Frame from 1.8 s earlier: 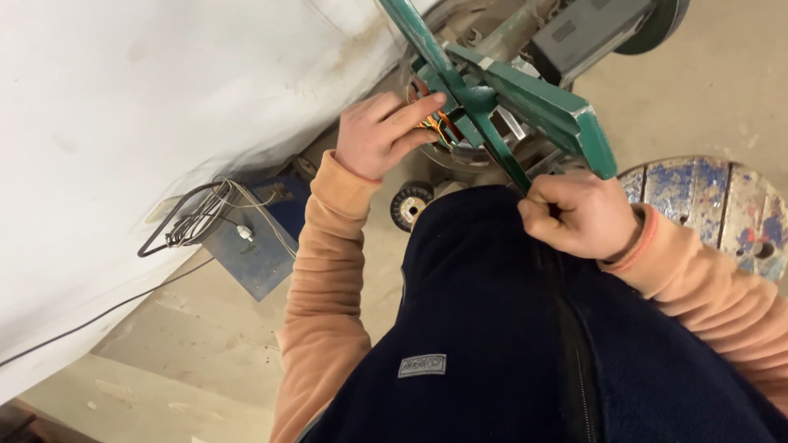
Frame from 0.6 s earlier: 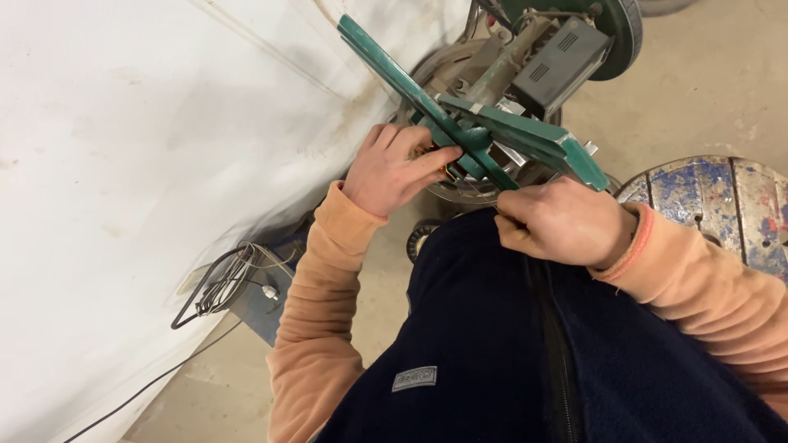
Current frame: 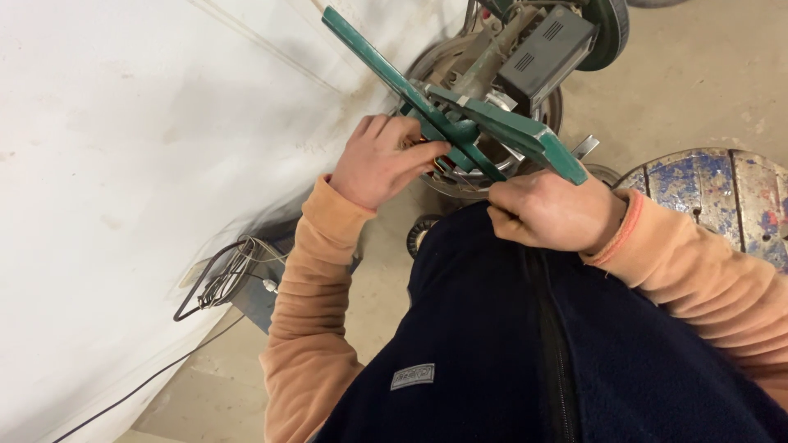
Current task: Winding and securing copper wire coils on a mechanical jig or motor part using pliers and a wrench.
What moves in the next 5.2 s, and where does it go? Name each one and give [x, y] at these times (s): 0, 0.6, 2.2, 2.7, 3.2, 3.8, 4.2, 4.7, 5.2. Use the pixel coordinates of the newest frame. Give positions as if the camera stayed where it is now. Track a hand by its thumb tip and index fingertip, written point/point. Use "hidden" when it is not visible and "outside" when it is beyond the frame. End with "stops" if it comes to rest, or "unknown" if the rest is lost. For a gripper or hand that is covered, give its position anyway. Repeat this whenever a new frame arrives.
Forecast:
thin yellow tie string: [468, 170] [473, 170] hidden hidden hidden hidden [463, 140] [469, 152] [468, 172]
right hand: [500, 220]/[511, 216] [509, 189]/[516, 184] [602, 257]/[605, 259] [602, 257]/[606, 254] [617, 244]/[622, 248] [480, 163]/[473, 125] [491, 142]/[487, 112] [483, 152]/[486, 142] [480, 157]/[485, 148]

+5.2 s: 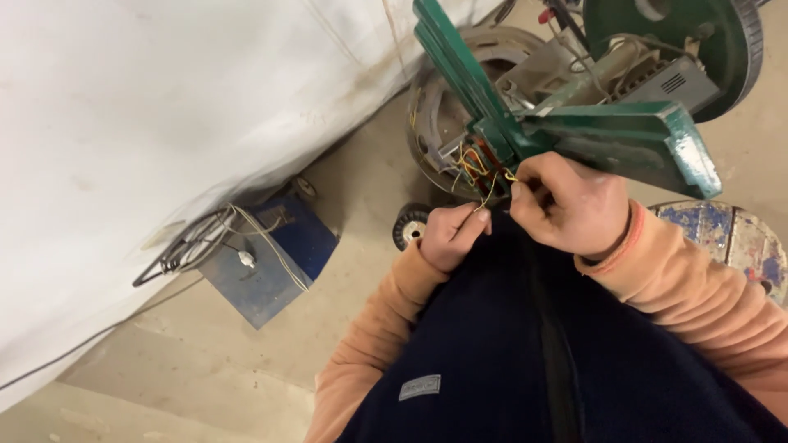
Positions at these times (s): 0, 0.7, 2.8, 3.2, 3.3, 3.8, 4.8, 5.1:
left hand: [486, 214]/[487, 229] [455, 196]/[452, 196] unknown

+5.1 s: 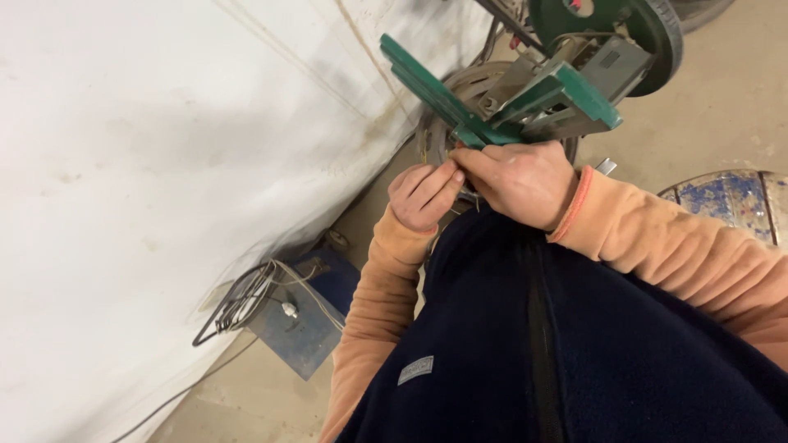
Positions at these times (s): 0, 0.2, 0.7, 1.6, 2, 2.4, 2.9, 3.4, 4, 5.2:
thin yellow tie string: hidden [469, 179] [473, 176] [480, 170] [483, 169] [493, 178] [470, 196] [474, 197] [476, 201] [479, 187]
left hand: [456, 174]/[460, 174] [459, 177]/[464, 176] [445, 203]/[448, 195] [460, 191]/[464, 182] [472, 173]/[470, 150] [484, 184]/[488, 170] [469, 201]/[473, 193] [468, 202]/[471, 196] [470, 208]/[476, 197] [451, 203]/[456, 197]
right hand: [472, 171]/[459, 152] [481, 178]/[477, 167] [510, 160]/[524, 169] [523, 146]/[533, 161] [508, 166]/[524, 171] [501, 189]/[504, 183] [491, 200]/[482, 181] [486, 201]/[481, 186] [488, 203]/[487, 192] [518, 167]/[532, 180]

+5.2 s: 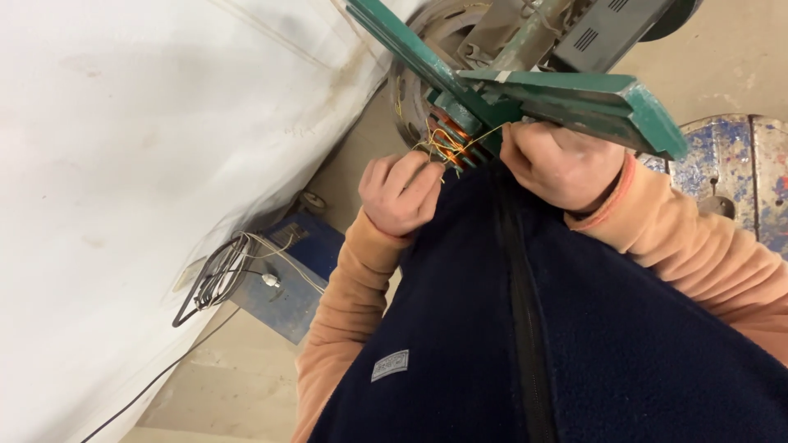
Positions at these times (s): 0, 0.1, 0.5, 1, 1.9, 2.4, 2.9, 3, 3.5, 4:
green winding jig with copper coils: [485, 106] [485, 106] [485, 106] [485, 106] [538, 86] [510, 120] [526, 117] [529, 116] [532, 113] [523, 105]
left hand: [435, 170]/[440, 164] [437, 172]/[442, 163] [442, 174]/[446, 162] [440, 170]/[417, 133] [452, 164]/[421, 129] [471, 165]/[470, 157] [466, 126]/[435, 107] [458, 125]/[436, 108] [469, 146]/[463, 131] [445, 123]/[441, 119]
right hand: [509, 127]/[524, 143] [511, 122]/[526, 137] [519, 114]/[528, 127] [559, 185]/[574, 170] [656, 172]/[586, 155] [554, 147]/[549, 121] [561, 146]/[559, 115] [563, 147]/[561, 117] [564, 149]/[563, 116] [555, 153]/[554, 120]

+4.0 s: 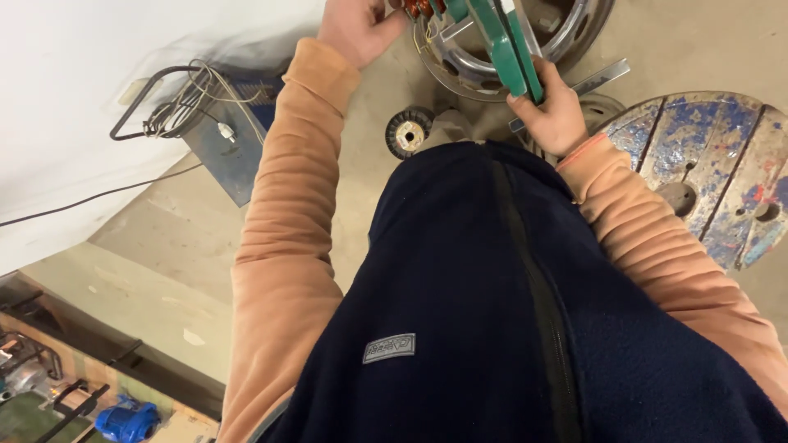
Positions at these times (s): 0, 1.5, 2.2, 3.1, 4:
green winding jig with copper coils: [490, 22] [487, 27] outside stops
left hand: [400, 18]/[397, 11] [437, 32]/[457, 52] [456, 108]/[466, 56] [526, 102]/[525, 102] [531, 102]/[523, 101]
right hand: [512, 99]/[528, 58] [496, 110]/[519, 65] [599, 202]/[617, 183] [577, 284]/[581, 280] unknown

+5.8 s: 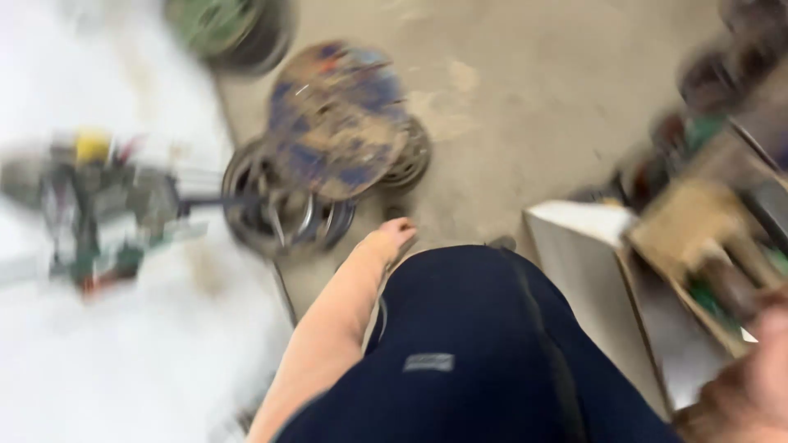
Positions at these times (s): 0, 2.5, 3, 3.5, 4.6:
thin yellow tie string: hidden hidden hidden [164, 364] [223, 356]
red and black handled pliers: hidden [131, 110] [315, 223] [295, 286] [196, 301]
left hand: [417, 233]/[415, 230] [145, 99]/[142, 99] [324, 248]/[325, 228] [262, 329]/[266, 325] [247, 347]/[247, 340]

